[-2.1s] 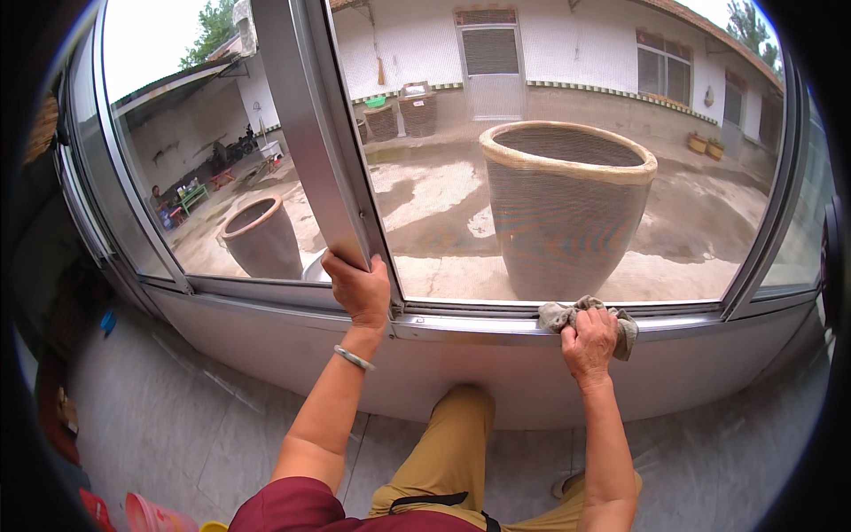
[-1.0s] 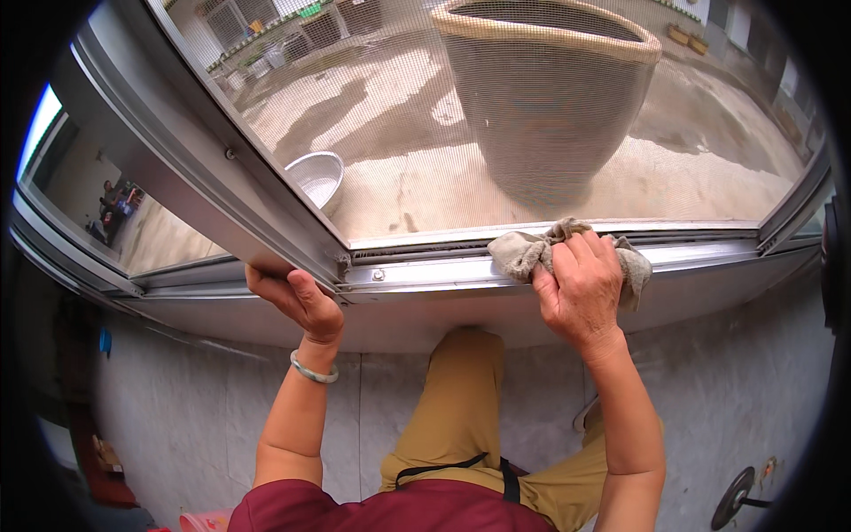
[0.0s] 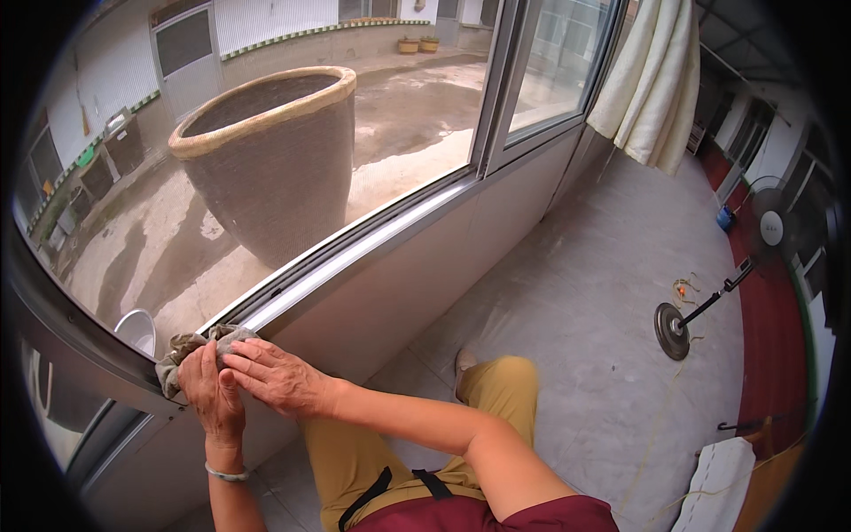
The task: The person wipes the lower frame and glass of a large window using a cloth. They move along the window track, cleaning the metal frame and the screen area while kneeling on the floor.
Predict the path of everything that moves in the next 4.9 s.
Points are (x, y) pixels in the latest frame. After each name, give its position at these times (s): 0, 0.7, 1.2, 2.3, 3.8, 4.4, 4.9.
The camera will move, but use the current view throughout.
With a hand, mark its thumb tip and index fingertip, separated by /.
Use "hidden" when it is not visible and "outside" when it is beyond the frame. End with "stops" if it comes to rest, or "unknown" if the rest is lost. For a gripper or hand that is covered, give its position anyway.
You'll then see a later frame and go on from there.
gray-beige cleaning cloth: (206, 356) (326, 265) (426, 197) (444, 180) (307, 278) (259, 317) (356, 247)
left hand: (232, 369)/(211, 350) (352, 265)/(345, 256) (454, 202)/(447, 188) (476, 184)/(462, 171) (334, 285)/(328, 273) (282, 321)/(280, 314) (385, 246)/(384, 244)
right hand: (257, 390)/(236, 367) (455, 400)/(450, 396) (450, 417)/(447, 414) (440, 427)/(442, 425) (503, 408)/(504, 406) (488, 417)/(488, 415) (457, 412)/(456, 410)

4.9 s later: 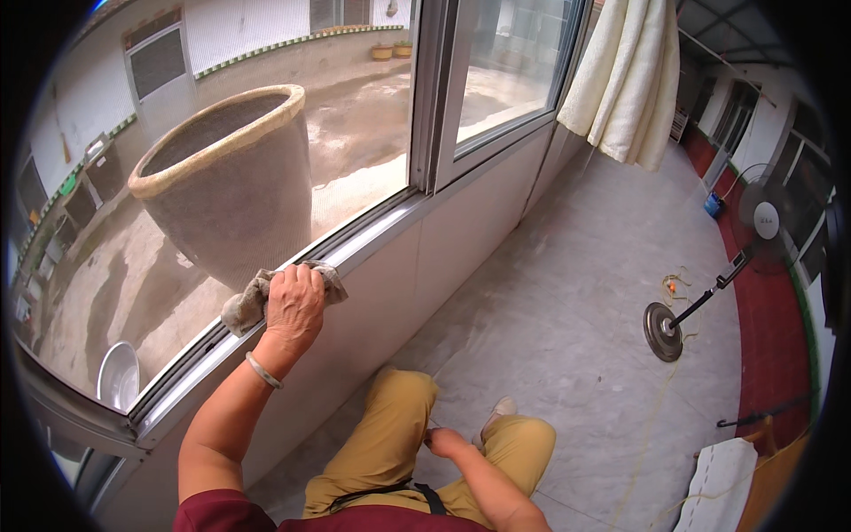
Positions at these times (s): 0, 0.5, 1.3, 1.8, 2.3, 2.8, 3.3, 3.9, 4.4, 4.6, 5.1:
gray-beige cleaning cloth: (283, 294) (359, 237) (392, 210) (310, 272) (180, 385) (148, 416) (196, 366) (306, 272) (384, 209) (395, 199) (294, 284)
left hand: (314, 290)/(312, 288) (394, 236)/(386, 227) (424, 209)/(414, 198) (337, 276)/(328, 264) (201, 395)/(191, 380) (159, 435)/(154, 416) (219, 372)/(215, 366) (341, 276)/(332, 263) (419, 213)/(401, 204) (424, 201)/(406, 195) (305, 292)/(301, 277)
right hand: (426, 441)/(426, 438) (408, 447)/(409, 441) (404, 439)/(403, 433) (408, 429)/(411, 424) (418, 432)/(422, 426) (423, 431)/(426, 425) (411, 433)/(414, 427) (398, 438)/(401, 433) (397, 437)/(397, 431) (406, 430)/(405, 425) (403, 424)/(399, 418)

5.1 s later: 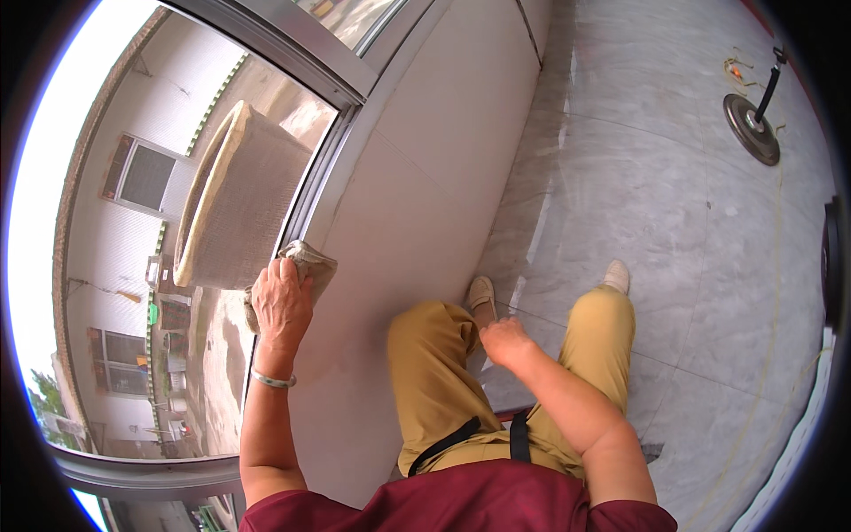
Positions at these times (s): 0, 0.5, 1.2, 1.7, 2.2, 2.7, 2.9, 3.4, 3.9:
gray-beige cleaning cloth: (291, 281) (285, 297) (331, 152) (340, 133) (298, 255) (266, 400) (260, 430) (260, 445) (267, 372)
left hand: (307, 280)/(292, 271) (308, 283)/(291, 279) (365, 133)/(341, 138) (369, 122)/(348, 121) (322, 249)/(304, 242) (282, 400)/(267, 399) (277, 432)/(264, 429) (275, 444)/(262, 438) (279, 368)/(273, 362)
right hand: (495, 346)/(490, 341) (492, 355)/(490, 353) (493, 362)/(491, 360) (497, 346)/(495, 346) (505, 343)/(507, 336) (520, 340)/(521, 334) (525, 339)/(530, 332) (518, 345)/(517, 341) (501, 354)/(499, 349)

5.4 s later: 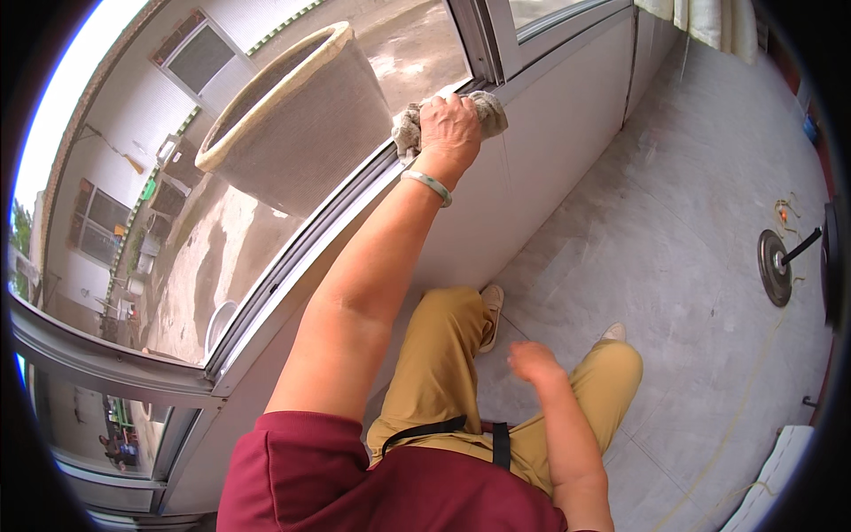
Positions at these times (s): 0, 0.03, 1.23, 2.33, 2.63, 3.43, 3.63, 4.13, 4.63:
gray-beige cleaning cloth: (448, 124) (443, 128) (229, 366) (261, 321) (281, 292) (328, 236) (342, 219) (406, 153) (455, 109)
left hand: (465, 122)/(463, 115) (462, 128)/(456, 119) (244, 380)/(228, 362) (285, 326)/(267, 313) (311, 294)/(292, 282) (362, 238)/(341, 223) (377, 223)/(356, 207) (444, 156)/(423, 142) (495, 114)/(474, 104)
right hand: (510, 360)/(515, 353) (511, 359)/(516, 352) (521, 358)/(526, 351) (496, 365)/(501, 358) (495, 365)/(500, 357) (496, 368)/(492, 363) (492, 368)/(489, 364) (482, 373)/(481, 368) (484, 378)/(485, 373)

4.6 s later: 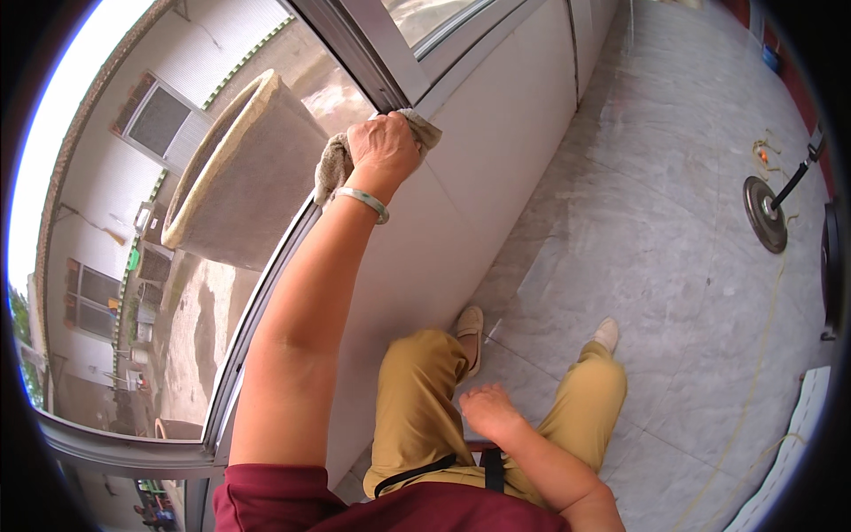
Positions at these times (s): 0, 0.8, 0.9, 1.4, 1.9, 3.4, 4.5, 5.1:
gray-beige cleaning cloth: (375, 149) (374, 154) (368, 166) (312, 249) (242, 392) (304, 266) (378, 147) (370, 161)
left hand: (418, 143)/(394, 137) (404, 142)/(388, 142) (396, 152)/(381, 151) (355, 234)/(328, 227) (254, 389)/(242, 382) (343, 250)/(319, 242) (412, 124)/(400, 129) (392, 149)/(387, 145)
right hand: (469, 409)/(470, 404) (492, 387)/(488, 379) (489, 386)/(490, 377) (509, 381)/(515, 375) (521, 379)/(526, 370) (477, 392)/(482, 383) (560, 401)/(563, 393) (577, 381)/(578, 375)

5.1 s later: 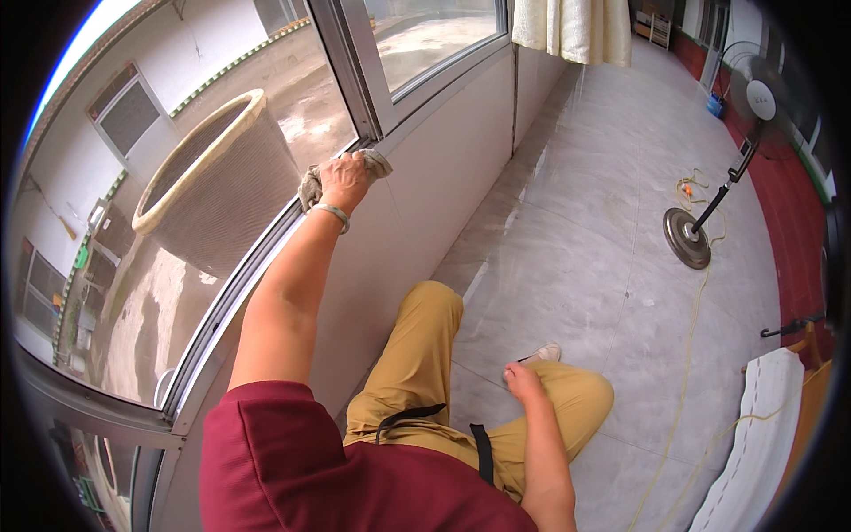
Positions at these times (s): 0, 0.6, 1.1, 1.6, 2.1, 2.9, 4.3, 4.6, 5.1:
gray-beige cleaning cloth: (343, 174) (243, 301) (191, 391) (207, 359) (278, 248) (351, 163) (254, 281) stops
left hand: (362, 167)/(357, 164) (262, 297)/(251, 292) (200, 393)/(192, 388) (223, 354)/(214, 351) (307, 246)/(293, 234) (382, 160)/(367, 153) (268, 283)/(256, 275) (265, 285)/(253, 276) (275, 282)/(262, 273)
right hand: (506, 371)/(507, 367) (441, 353)/(444, 350) (425, 356)/(428, 353) (422, 360)/(423, 355) (423, 359)/(421, 355) (420, 353)/(417, 353) (480, 337)/(480, 333) (483, 357)/(483, 353) (426, 424)/(431, 424)

